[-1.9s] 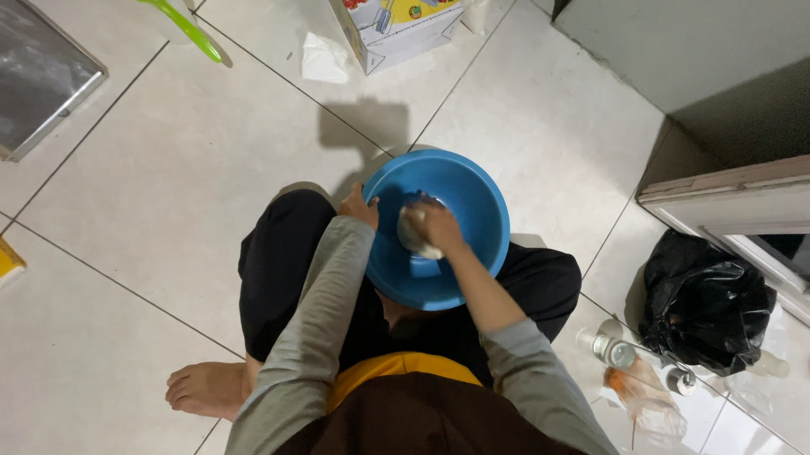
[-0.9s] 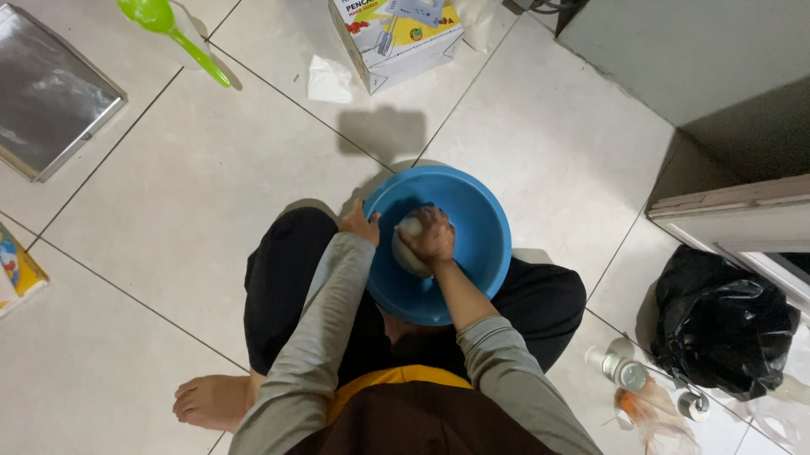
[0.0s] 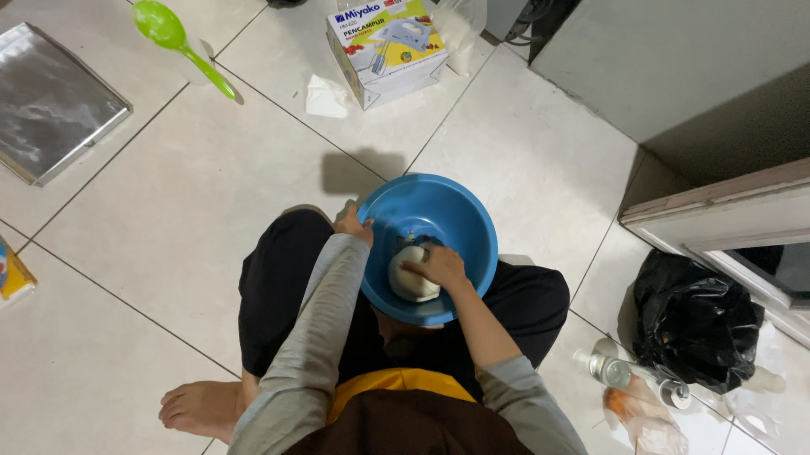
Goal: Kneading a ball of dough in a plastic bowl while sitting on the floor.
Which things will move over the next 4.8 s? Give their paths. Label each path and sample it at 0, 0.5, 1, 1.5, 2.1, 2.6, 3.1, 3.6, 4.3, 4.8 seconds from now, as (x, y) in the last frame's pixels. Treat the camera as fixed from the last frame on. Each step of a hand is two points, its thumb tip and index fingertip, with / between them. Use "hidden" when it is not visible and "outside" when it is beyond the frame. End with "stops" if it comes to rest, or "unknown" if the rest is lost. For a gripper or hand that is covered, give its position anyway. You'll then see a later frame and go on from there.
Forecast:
ball of white dough: (414, 273) (407, 279) (433, 241) (417, 235) (411, 244) (412, 253) (405, 277) (424, 233) (422, 245) (410, 258)
right hand: (399, 263)/(423, 251) (400, 289)/(420, 269) (442, 252)/(461, 239) (410, 255)/(434, 229) (390, 221)/(406, 217) (391, 248)/(409, 220) (403, 291)/(407, 264) (419, 243)/(447, 230) (417, 197)/(428, 204) (387, 274)/(398, 247)

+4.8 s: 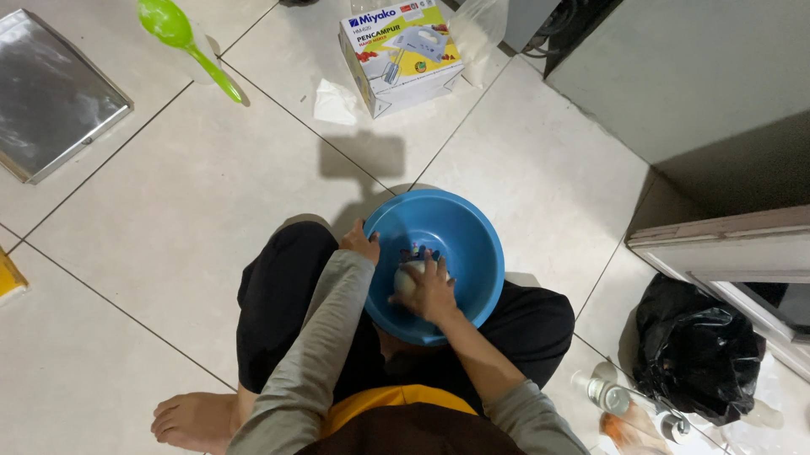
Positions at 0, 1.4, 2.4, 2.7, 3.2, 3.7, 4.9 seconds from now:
ball of white dough: (415, 281) (424, 300) (419, 261) (422, 262) (419, 270) (420, 285) (424, 265)
right hand: (391, 298)/(403, 269) (419, 301)/(434, 281) (413, 282)/(416, 261) (412, 213)/(417, 213) (396, 294)/(397, 258) (415, 291)/(424, 267) (412, 270)/(433, 246)

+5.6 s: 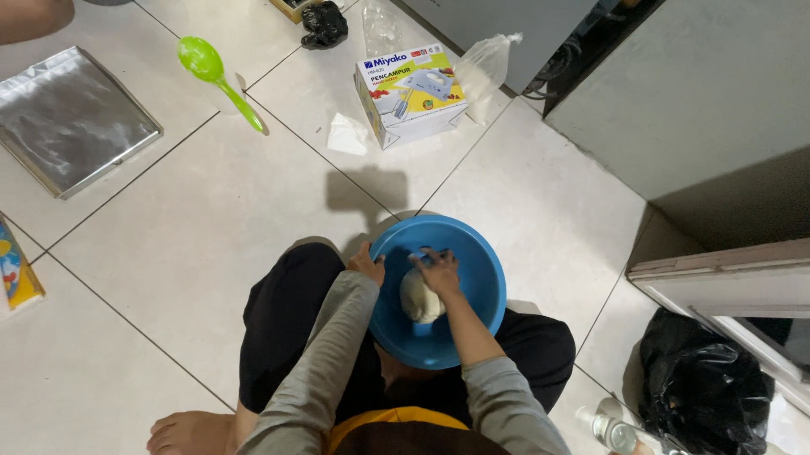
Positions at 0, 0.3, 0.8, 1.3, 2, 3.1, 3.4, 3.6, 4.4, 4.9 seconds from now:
ball of white dough: (421, 296) (412, 316) (422, 323) (428, 284) (412, 300) (411, 299) (411, 300) (410, 312) (413, 323) (409, 307)
left hand: (380, 255)/(370, 247) (379, 257)/(369, 248) (378, 257)/(370, 247) (378, 259)/(370, 250) (396, 234)/(382, 242) (386, 261)/(372, 253) stops
right hand: (409, 256)/(422, 251) (399, 325)/(403, 291) (420, 321)/(425, 300) (420, 308)/(413, 300) (398, 310)/(398, 306) (441, 288)/(437, 287) (414, 251)/(419, 263) (406, 264)/(413, 283) (387, 332)/(391, 317) (378, 284)/(389, 282)

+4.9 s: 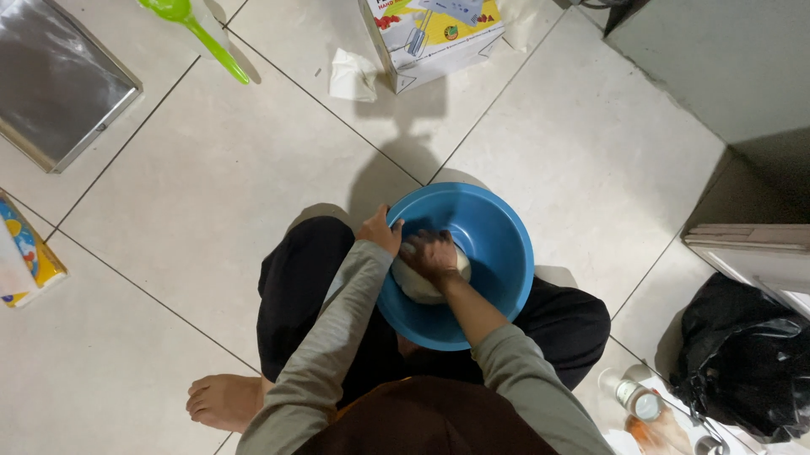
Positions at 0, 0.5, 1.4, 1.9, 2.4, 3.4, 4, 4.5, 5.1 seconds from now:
ball of white dough: (430, 270) (433, 277) (441, 277) (430, 262) (431, 273) (433, 285) (468, 272) (439, 262) (431, 260)
right hand: (396, 249)/(408, 244) (415, 240)/(423, 247) (438, 294)/(447, 283) (405, 259)/(419, 251) (416, 300)/(425, 270) (423, 295)/(437, 268) (497, 271)/(504, 272) (453, 266)/(471, 267) (407, 239)/(422, 226)

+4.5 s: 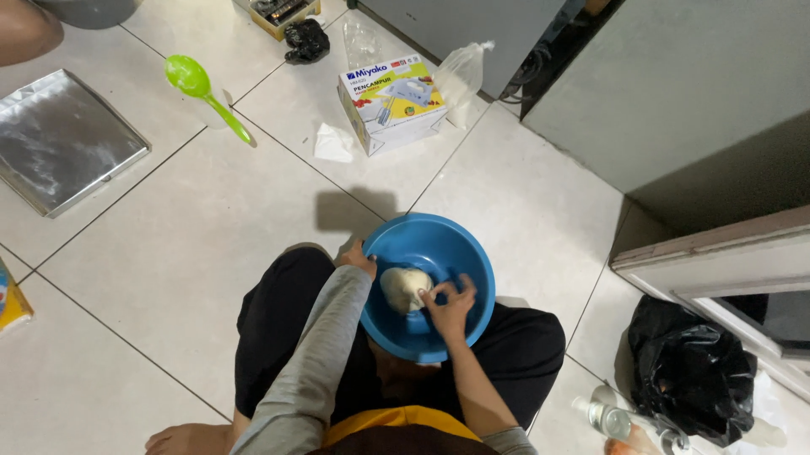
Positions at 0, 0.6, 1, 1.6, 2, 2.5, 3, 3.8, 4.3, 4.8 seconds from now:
ball of white dough: (406, 289) (399, 290) (406, 307) (403, 292) (404, 295) (406, 317) (426, 292) (408, 307) (411, 297) (412, 287)
right hand: (419, 293)/(434, 293) (377, 270)/(390, 259) (393, 299)/(400, 280) (379, 287)/(394, 266) (381, 288)/(387, 268) (406, 333)/(407, 303) (440, 294)/(455, 288) (382, 298)/(395, 278) (406, 277)/(403, 267) (392, 259)/(405, 256)

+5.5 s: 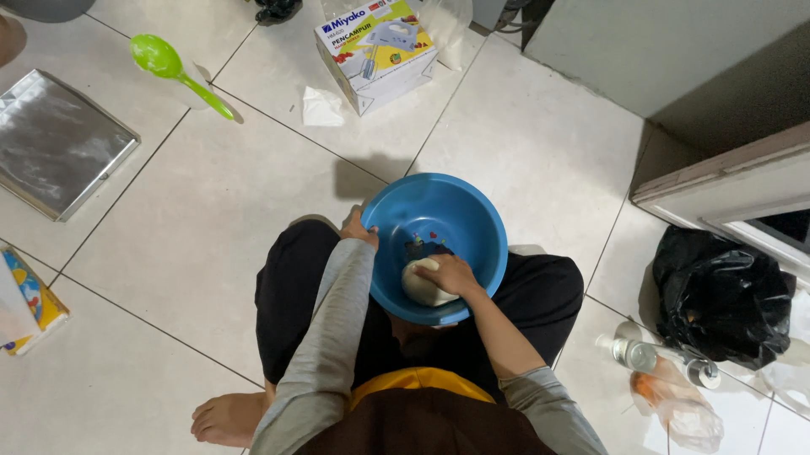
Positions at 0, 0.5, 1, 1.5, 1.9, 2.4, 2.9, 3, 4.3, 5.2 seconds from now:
ball of white dough: (429, 281) (436, 225) (423, 257) (416, 244) (421, 246) (419, 245) (419, 258) (414, 265) (417, 251) (411, 271)
right hand: (412, 266)/(425, 271) (446, 216)/(448, 218) (404, 249)/(419, 258) (399, 219)/(420, 231) (405, 258)/(421, 242) (428, 243)/(433, 244) (412, 274)/(414, 229) (413, 281)/(419, 239) (436, 221)/(435, 229) (387, 281)/(394, 260)

